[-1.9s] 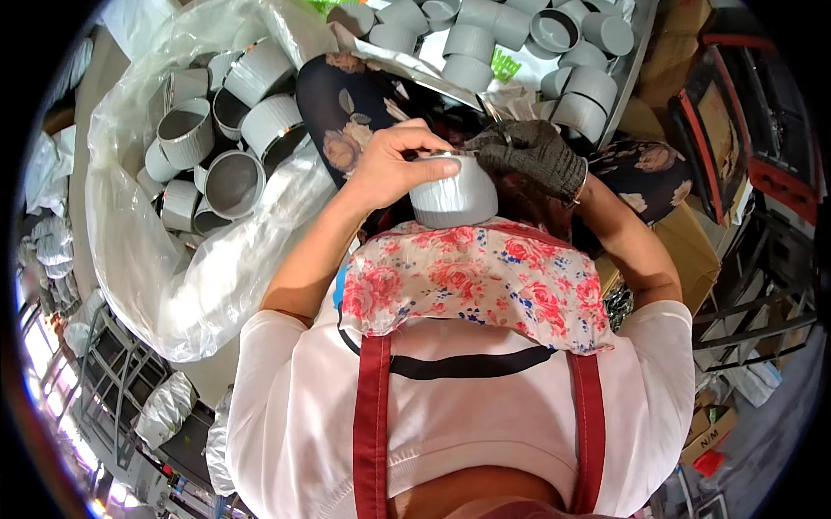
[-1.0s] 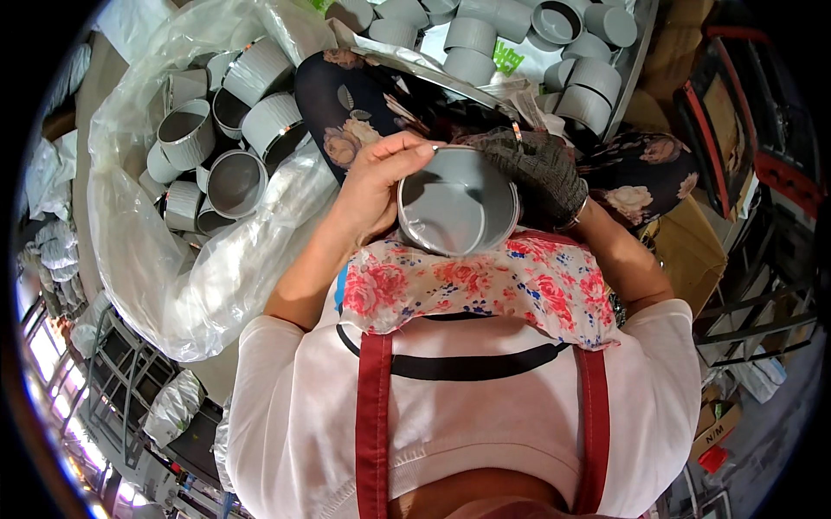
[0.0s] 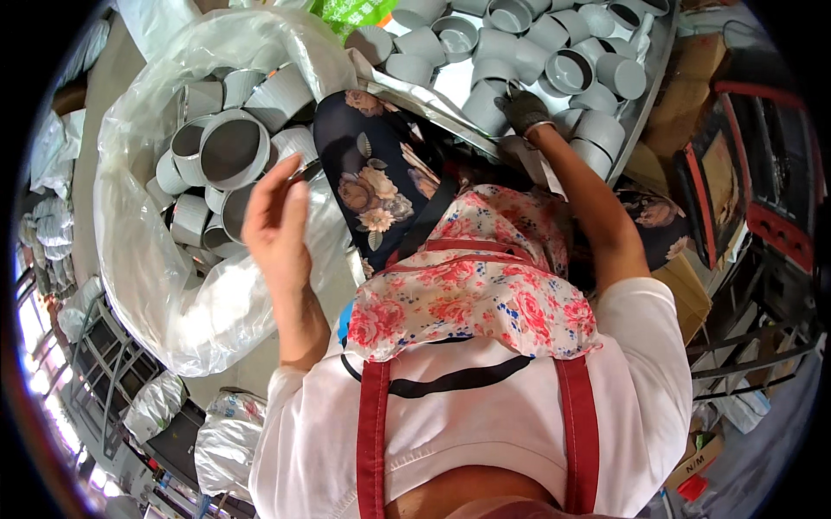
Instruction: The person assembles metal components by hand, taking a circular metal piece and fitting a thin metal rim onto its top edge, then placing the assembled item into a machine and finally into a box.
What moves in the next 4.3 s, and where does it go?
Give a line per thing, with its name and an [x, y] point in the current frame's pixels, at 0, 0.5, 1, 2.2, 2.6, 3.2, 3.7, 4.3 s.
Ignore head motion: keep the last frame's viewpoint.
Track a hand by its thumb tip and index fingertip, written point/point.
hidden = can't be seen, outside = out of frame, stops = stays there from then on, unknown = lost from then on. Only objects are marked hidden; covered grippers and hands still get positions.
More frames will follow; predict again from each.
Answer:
grey ribbed cup: [488, 108] [468, 232] [462, 233] hidden hidden hidden hidden hidden
grey ribbed cup: [369, 45] [369, 45] [369, 45] [369, 45] [369, 45] [327, 84] [462, 48] [467, 219]
thin shiny metal ring: [512, 92] [471, 197] [467, 199] hidden hidden hidden hidden hidden
bunch of shiny metal rings: hidden hidden hidden hidden [774, 153] [750, 126] [693, 111] [509, 173]
left hand: [297, 187]/[290, 162] [460, 218]/[472, 196] [440, 197]/[442, 179] [106, 250]/[95, 240] outside [326, 58]/[323, 60] [462, 31]/[453, 36] [476, 188]/[475, 151]
right hand: [493, 101]/[506, 102] [504, 219]/[490, 196] [500, 218]/[499, 218] [608, 117]/[602, 107] [761, 131]/[765, 132] [759, 110]/[761, 114] [702, 128]/[696, 121] [514, 211]/[510, 201]

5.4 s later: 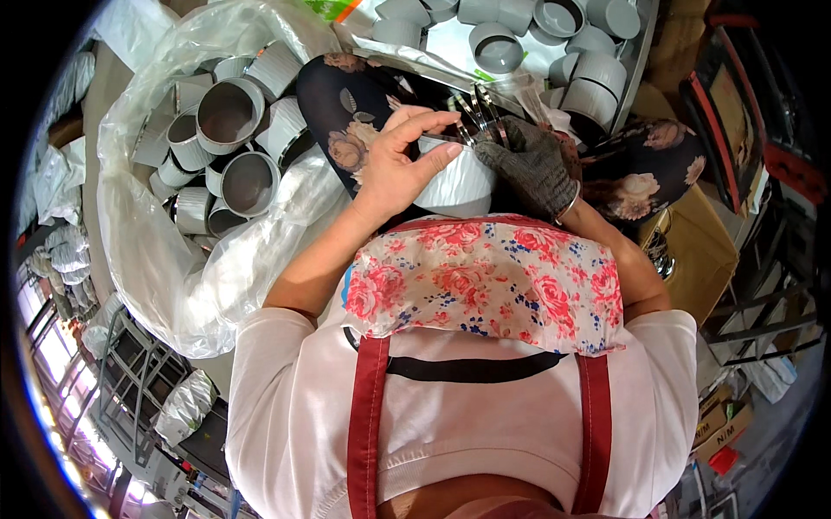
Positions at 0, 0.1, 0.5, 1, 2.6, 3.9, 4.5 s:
grey ribbed cup: [454, 176] [454, 177] [449, 180] [448, 180] [459, 194] [203, 213] [203, 213]
grey ribbed cup: [496, 48] [496, 48] [496, 48] [496, 48] [496, 48] [451, 126] [440, 191]
bunch of shiny metal rings: [475, 117] [475, 119] [590, 94] [475, 128] [485, 133] [481, 47] [471, 134]
left hand: [458, 153]/[451, 132] [459, 155]/[448, 133] [448, 162]/[448, 153] [424, 154]/[429, 144] [425, 144]/[437, 150] [441, 96]/[425, 43] [412, 171]/[417, 159]
right hand: [481, 147]/[487, 141] [477, 148]/[484, 143] [551, 104]/[548, 85] [484, 155]/[485, 153] [490, 173]/[482, 142] [479, 101]/[490, 106] [473, 163]/[469, 151]

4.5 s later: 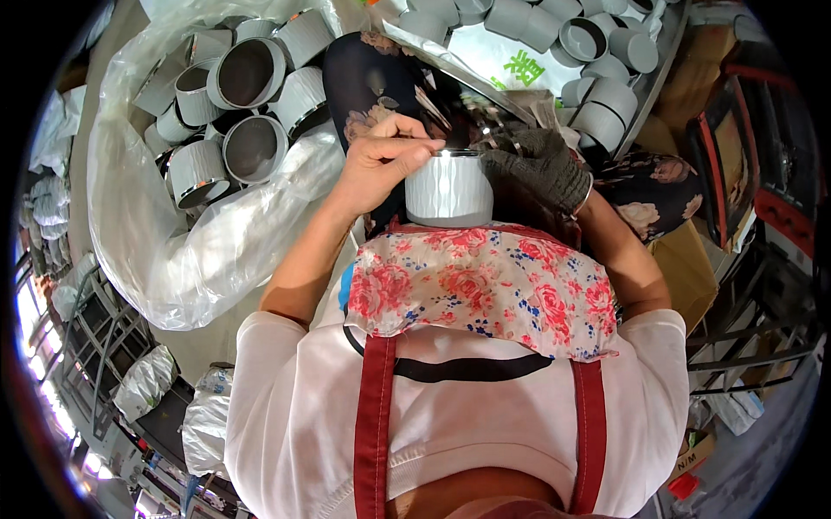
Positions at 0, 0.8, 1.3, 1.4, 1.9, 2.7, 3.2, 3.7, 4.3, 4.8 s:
grey ribbed cup: [449, 187] [452, 177] [448, 219] [446, 204] [143, 159] stops
grey ribbed cup: [580, 40] [580, 40] [580, 40] [580, 40] [584, 50] [465, 187] [450, 194] [449, 188] [458, 199] [362, 164]
bunch of shiny metal rings: [496, 134] [517, 131] [479, 129] [480, 107] [592, 58] [497, 127] [486, 137] [499, 133] [527, 138] [523, 53]
left hand: [431, 160]/[437, 149] [428, 149]/[443, 134] [427, 151]/[430, 157] [421, 145]/[428, 138] [132, 198]/[113, 192] [484, 155]/[478, 107] [443, 175]/[446, 158] [420, 162]/[420, 161] [426, 148]/[444, 144] [298, 147]/[295, 136]
right hand: [492, 163]/[489, 151] [507, 168]/[497, 155] [478, 176]/[465, 160] [477, 148]/[462, 129] [586, 79]/[586, 72] [498, 158]/[486, 148] [494, 169]/[477, 144] [488, 158]/[484, 151] [492, 185]/[483, 154] [491, 79]/[492, 68]

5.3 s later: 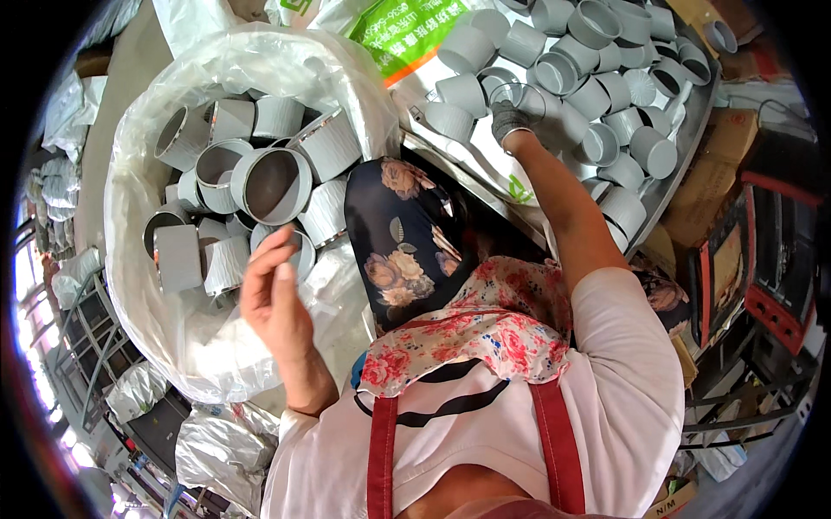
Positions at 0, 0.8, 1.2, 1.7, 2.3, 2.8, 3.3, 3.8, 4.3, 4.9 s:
grey ribbed cup: [523, 104] [473, 326] [472, 330] [476, 338] [269, 299] [231, 276] hidden hidden hidden hidden
left hand: [285, 265]/[285, 247] [464, 304]/[468, 294] [449, 301]/[453, 289] [450, 299]/[464, 294] [203, 321]/[191, 299] [381, 156]/[381, 137] [491, 90]/[485, 89] [463, 118]/[453, 109] [459, 123]/[446, 117] [490, 128]/[481, 115]
right hand: [495, 113]/[496, 111] [515, 302]/[501, 285] [511, 311]/[508, 300] [505, 326]/[503, 299] [573, 290]/[558, 280] [759, 271]/[758, 271] [707, 358]/[698, 356] [602, 306]/[603, 306] [598, 283]/[598, 284] [649, 360]/[660, 353]

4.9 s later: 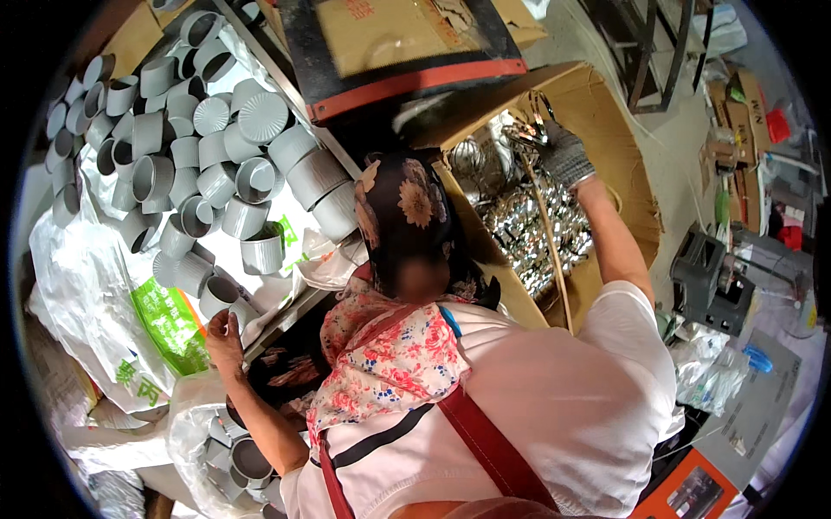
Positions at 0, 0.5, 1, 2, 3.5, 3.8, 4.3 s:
grey ribbed cup: [239, 314] [214, 302] [212, 309] [206, 303] [248, 282] [252, 287] [259, 307]
bunch of shiny metal rings: [530, 125] [402, 41] outside hidden outside hidden hidden
left hand: [231, 315]/[225, 313] [231, 311]/[225, 307] [236, 317]/[229, 314] [227, 309]/[221, 305] [235, 302]/[233, 308] [241, 309]/[240, 313] [250, 324]/[251, 325]
right hand: [538, 142]/[537, 121] [427, 30]/[418, 30] outside outside outside outside outside

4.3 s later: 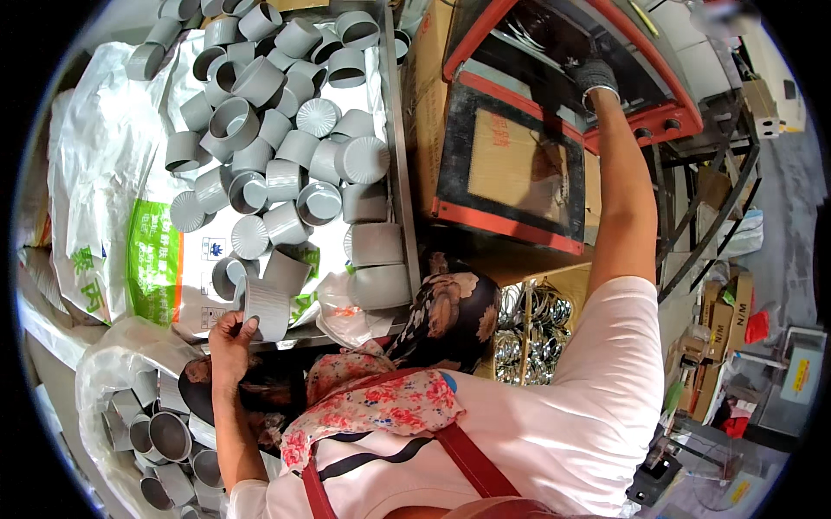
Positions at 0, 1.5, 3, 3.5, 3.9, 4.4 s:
grey ribbed cup: [264, 309] [298, 329] [312, 420] [314, 421] [306, 429] [310, 458]
bunch of shiny metal rings: [574, 62] [473, 148] [293, 396] [288, 391] [288, 387] [280, 398]
left hand: [255, 320]/[254, 321] [271, 335]/[267, 337] [287, 428]/[284, 414] [286, 433]/[278, 421] [263, 442]/[269, 423] [264, 454]/[265, 449]
right hand: [566, 60]/[581, 48] [487, 192]/[472, 175] [312, 403]/[296, 388] [314, 408]/[306, 390] [297, 410]/[291, 394] [302, 409]/[275, 406]

